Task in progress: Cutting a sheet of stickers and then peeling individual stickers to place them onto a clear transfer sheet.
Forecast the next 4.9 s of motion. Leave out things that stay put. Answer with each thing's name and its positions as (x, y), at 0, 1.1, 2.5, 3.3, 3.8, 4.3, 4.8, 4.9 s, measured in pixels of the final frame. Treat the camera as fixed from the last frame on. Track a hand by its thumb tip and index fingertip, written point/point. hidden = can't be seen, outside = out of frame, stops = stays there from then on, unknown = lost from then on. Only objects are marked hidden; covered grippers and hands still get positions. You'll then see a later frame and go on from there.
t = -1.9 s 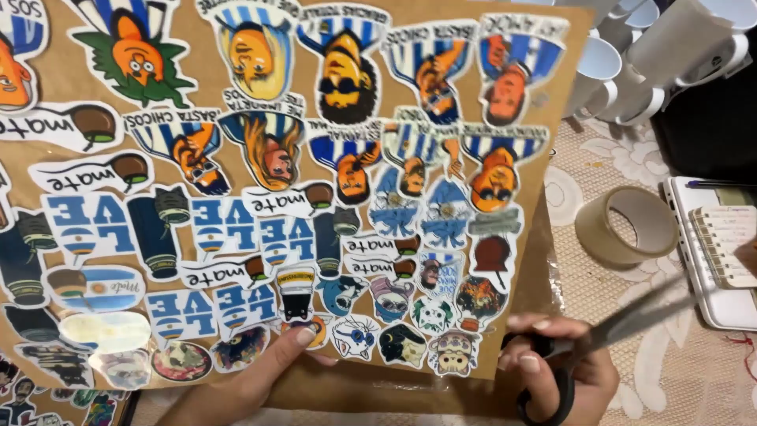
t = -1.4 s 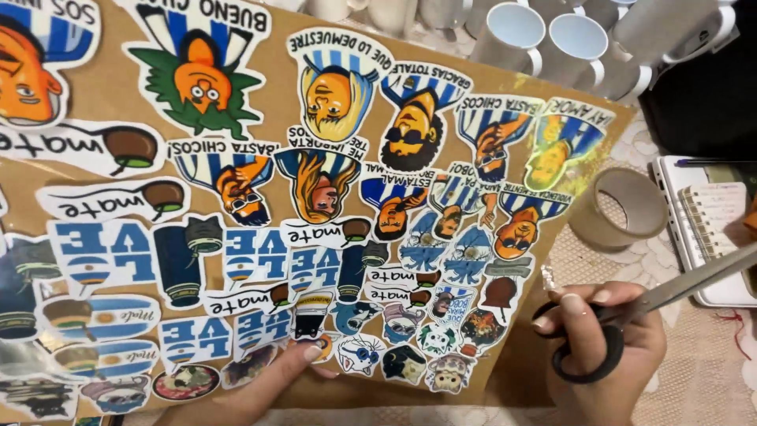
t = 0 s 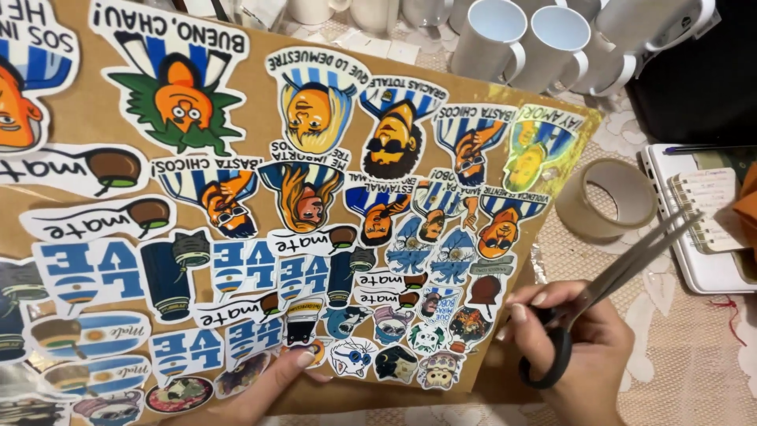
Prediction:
brown sheet of cartoon, cat and mate stickers: (260, 225) (195, 182) (187, 201) (259, 226) (325, 262) (297, 109) (278, 125) (279, 135)
black-handled scissors: (580, 305) (478, 254) (522, 224) (627, 181) (460, 172) (496, 165) (508, 168) (511, 169)
left hand: (307, 342)/(332, 374) (258, 301)/(290, 334) (257, 300)/(277, 328) (270, 319)/(250, 332) unknown
right hand: (515, 311)/(537, 311) (430, 275)/(445, 277) (465, 254)/(500, 237) (564, 194)/(582, 170) (436, 227)/(429, 204) (426, 174)/(452, 156) (465, 189)/(463, 165) (476, 192)/(466, 168)

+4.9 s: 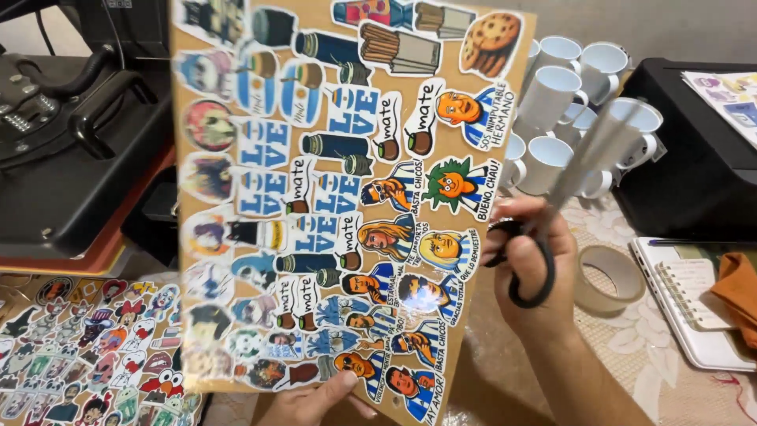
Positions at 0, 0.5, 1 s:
black-handled scissors: (548, 213) (491, 285) (507, 260)
right hand: (515, 239)/(506, 215) (437, 317)/(444, 282) (432, 307)/(451, 272)

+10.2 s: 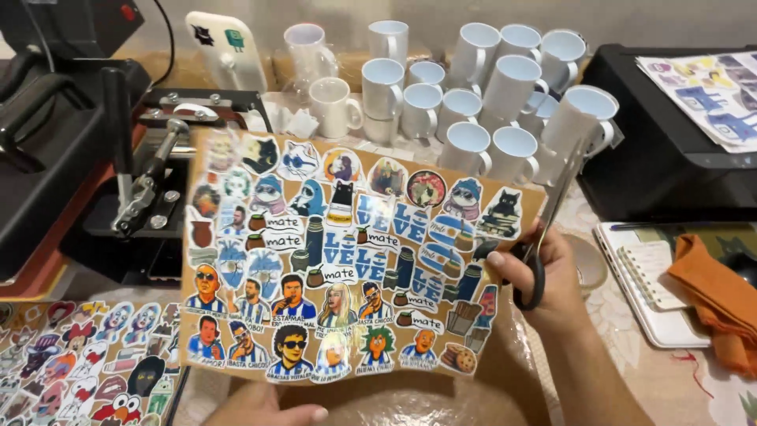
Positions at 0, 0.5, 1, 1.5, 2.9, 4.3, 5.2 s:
brown sheet of cartoon, cat and mate stickers: (352, 260) (314, 279) (291, 255) (326, 255) (309, 250) (314, 257) (309, 253)
black-handled scissors: (548, 219) (558, 245) (544, 243) (511, 224) (581, 257) (567, 260) (476, 295)
left hand: (329, 407)/(300, 363) (314, 359)/(295, 358) (287, 351)/(281, 322) (289, 349)/(287, 307) (286, 352)/(277, 319) (279, 359)/(273, 321) (276, 352)/(264, 307)
right hand: (491, 256)/(500, 236) (497, 277)/(497, 255) (500, 287)/(510, 262) (493, 267)/(468, 206) (496, 275)/(532, 265) (492, 275)/(524, 270) (412, 347)/(440, 340)

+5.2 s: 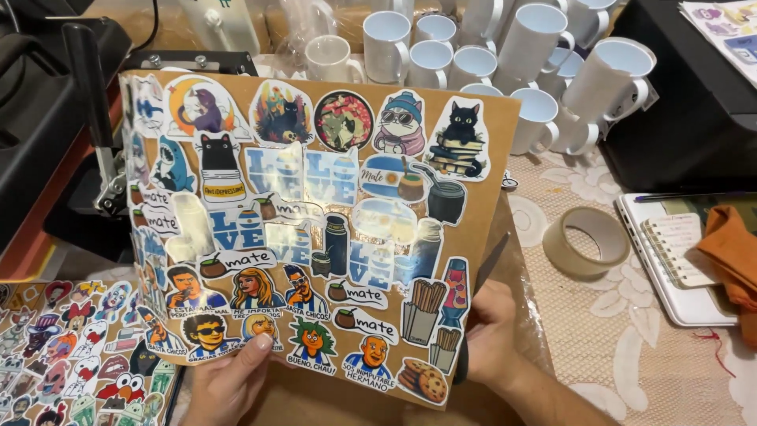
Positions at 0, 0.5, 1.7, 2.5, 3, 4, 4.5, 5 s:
brown sheet of cartoon, cat and mate stickers: (302, 233) (303, 234) (310, 241) (311, 245) (313, 245) (322, 271) (348, 320) (388, 253)
black-handled scissors: (483, 278) (486, 267) (499, 261) (513, 252) (511, 260) (597, 217) (499, 228) (590, 161)
left hand: (268, 338)/(255, 291) (264, 338)/(256, 297) (271, 343)/(254, 298) (273, 344)/(252, 297) (272, 344)/(257, 306) (269, 351)/(257, 315) (208, 381)/(281, 347) unknown
right hand: (409, 336)/(442, 328) (401, 328)/(430, 318) (422, 306)/(440, 295) (430, 297)/(452, 293) (430, 306)/(451, 289) (588, 265)/(535, 228) (448, 267)/(457, 240) (501, 194)/(530, 142)

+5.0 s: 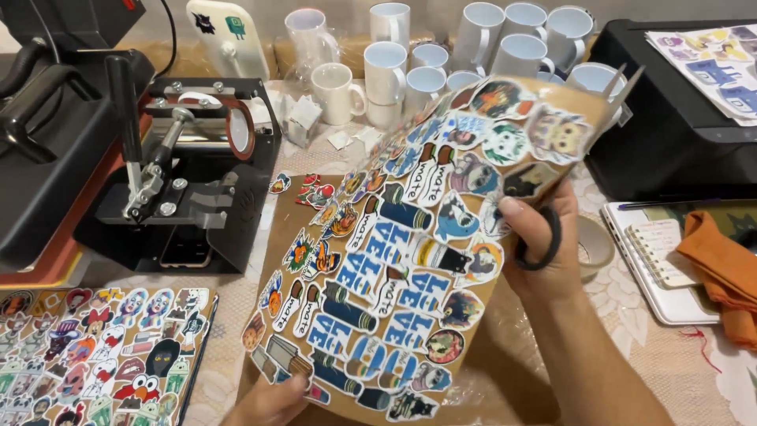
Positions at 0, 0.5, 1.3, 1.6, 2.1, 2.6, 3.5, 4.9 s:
brown sheet of cartoon, cat and mate stickers: (396, 254) (372, 272) (379, 242) (241, 201) (224, 238) (235, 249) stops
black-handled scissors: (568, 172) (478, 170) (540, 166) (464, 311) (409, 348) (412, 354) stops
right hand: (494, 200)/(517, 156) (450, 182)/(453, 166) (502, 176)/(515, 163) (429, 343)/(439, 298) (375, 385)/(383, 370) (377, 380)/(391, 376) (381, 377)/(392, 375) (379, 380)/(400, 380)

